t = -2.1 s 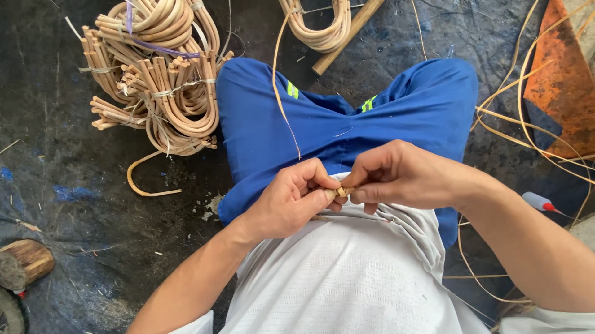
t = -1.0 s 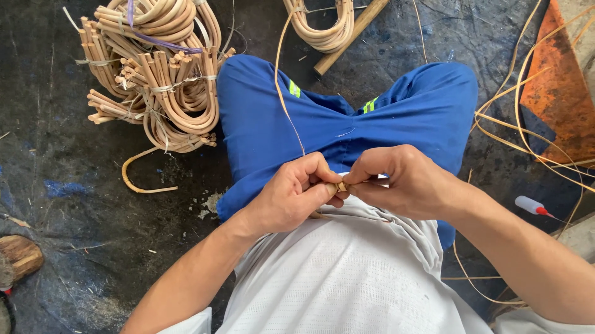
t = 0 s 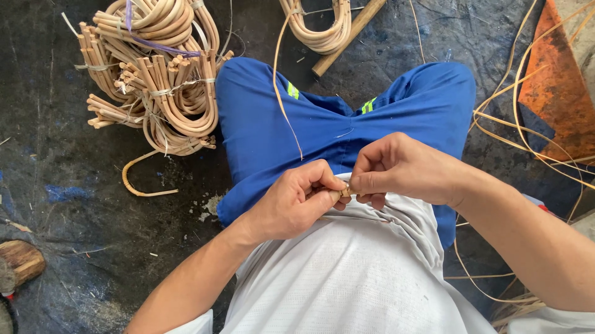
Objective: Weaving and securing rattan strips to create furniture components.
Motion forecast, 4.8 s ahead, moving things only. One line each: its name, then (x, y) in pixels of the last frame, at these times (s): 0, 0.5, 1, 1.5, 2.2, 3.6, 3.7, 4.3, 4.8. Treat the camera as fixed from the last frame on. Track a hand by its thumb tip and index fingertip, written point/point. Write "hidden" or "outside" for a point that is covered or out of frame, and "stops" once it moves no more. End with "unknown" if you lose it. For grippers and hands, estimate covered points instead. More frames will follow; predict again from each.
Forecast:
U-shaped rattan piece with wrapping: (345, 194) (342, 191) (342, 189) (346, 189) (341, 186) (342, 188) (347, 190) (349, 191) (357, 198)
right hand: (353, 185)/(355, 191) (349, 188)/(352, 190) (353, 190)/(345, 187) (352, 180)/(350, 186) (351, 181)/(349, 185) (350, 185)/(350, 192) (355, 184)/(355, 193) (356, 187)/(357, 194) (363, 192)/(360, 199)

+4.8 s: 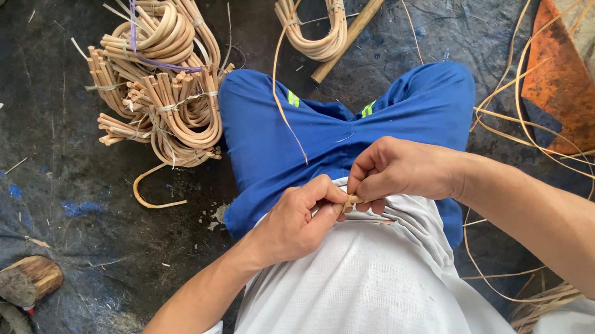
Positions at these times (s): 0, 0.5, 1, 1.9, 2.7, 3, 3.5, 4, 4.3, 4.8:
U-shaped rattan piece with wrapping: (351, 203) (343, 199) (337, 199) (329, 193) (329, 187) (331, 176) (333, 174) (330, 184) stops
left hand: (333, 205)/(343, 204) (332, 199)/(337, 200) (329, 198)/(333, 195) (326, 191)/(330, 189) (321, 189)/(327, 187) (317, 183)/(322, 180) (316, 183)/(320, 180) (318, 194)/(322, 190) (318, 195)/(322, 192) (317, 196)/(321, 195)
right hand: (357, 197)/(354, 204) (358, 197)/(344, 195) (349, 199)/(341, 193) (339, 195)/(337, 189) (341, 194)/(342, 188) (338, 200)/(331, 184) (334, 198)/(326, 182) (339, 193)/(340, 181) (336, 196)/(341, 186) (334, 200)/(336, 189)

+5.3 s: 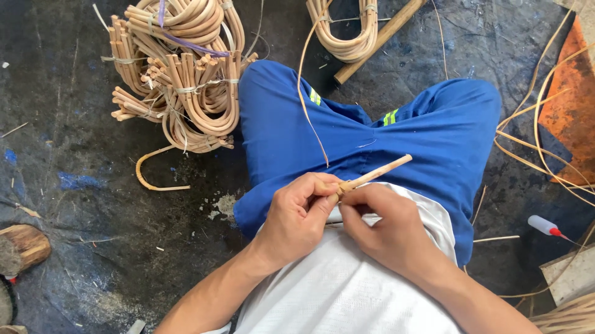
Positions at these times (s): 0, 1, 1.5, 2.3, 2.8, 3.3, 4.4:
U-shaped rattan piece with wrapping: (347, 187) (336, 178) (343, 172) (278, 105) (337, 153) (344, 169) (319, 232)
left hand: (333, 193)/(336, 191) (325, 188)/(327, 185) (335, 186)/(334, 183) (269, 125)/(265, 122) (327, 166)/(329, 164) (335, 174)/(337, 174) (304, 229)/(304, 213)
right hand: (348, 209)/(348, 201) (345, 187)/(344, 180) (348, 183)/(341, 176) (288, 113)/(274, 105) (340, 157)/(331, 155) (349, 167)/(336, 166) (309, 214)/(308, 226)

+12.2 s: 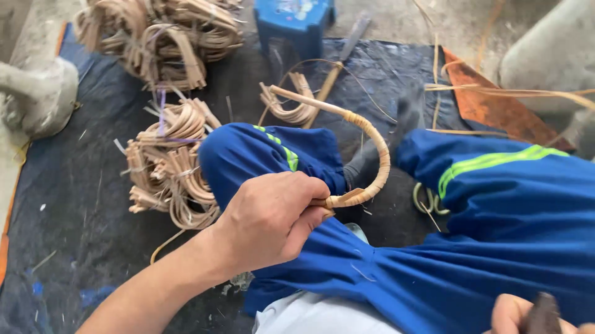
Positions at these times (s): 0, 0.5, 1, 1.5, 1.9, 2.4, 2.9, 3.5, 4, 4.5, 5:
U-shaped rattan piece with wrapping: (381, 158) (307, 175) (301, 201) (319, 202) (334, 216) (346, 226) (357, 225) (368, 295) (359, 268) (369, 285) (330, 232)
red-handled pliers: (543, 315) (421, 283) (444, 207) (387, 241) (392, 256) (392, 267) (390, 280) (395, 282) (400, 283) (410, 328) (360, 236)
left hand: (324, 214)/(323, 199) (279, 235)/(266, 222) (269, 261)/(255, 246) (285, 246)/(276, 231) (297, 256)/(288, 240) (307, 262)/(300, 250) (313, 256)/(307, 249) (293, 330)/(299, 327) (331, 255)/(336, 232) (306, 312)/(312, 306) (309, 196)/(294, 174)
right hand: (548, 289)/(544, 305) (440, 281)/(404, 261) (452, 248)/(444, 228) (405, 257)/(404, 243) (413, 262)/(413, 253) (405, 280)/(423, 272) (403, 298)/(422, 291) unknown

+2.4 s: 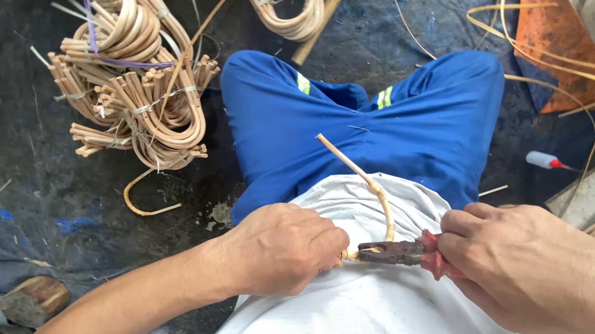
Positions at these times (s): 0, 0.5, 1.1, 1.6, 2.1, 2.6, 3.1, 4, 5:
U-shaped rattan piece with wrapping: (390, 227) (404, 226) (399, 298) (413, 299) (408, 298) (353, 211) (378, 195) (378, 177) (360, 158)
red-handled pliers: (420, 253) (415, 267) (426, 277) (438, 288) (439, 330) (391, 220) (372, 218) (377, 192) (372, 166)
left hand: (333, 267)/(326, 255) (342, 262)/(336, 254) outside/(317, 331) (370, 269)/(384, 247) (331, 330)/(338, 321) (341, 179)/(314, 135) (324, 170)/(333, 145) (331, 147)/(346, 143) (346, 112)/(353, 118)
right hand: (437, 274)/(456, 263) (431, 292)/(450, 281) unknown

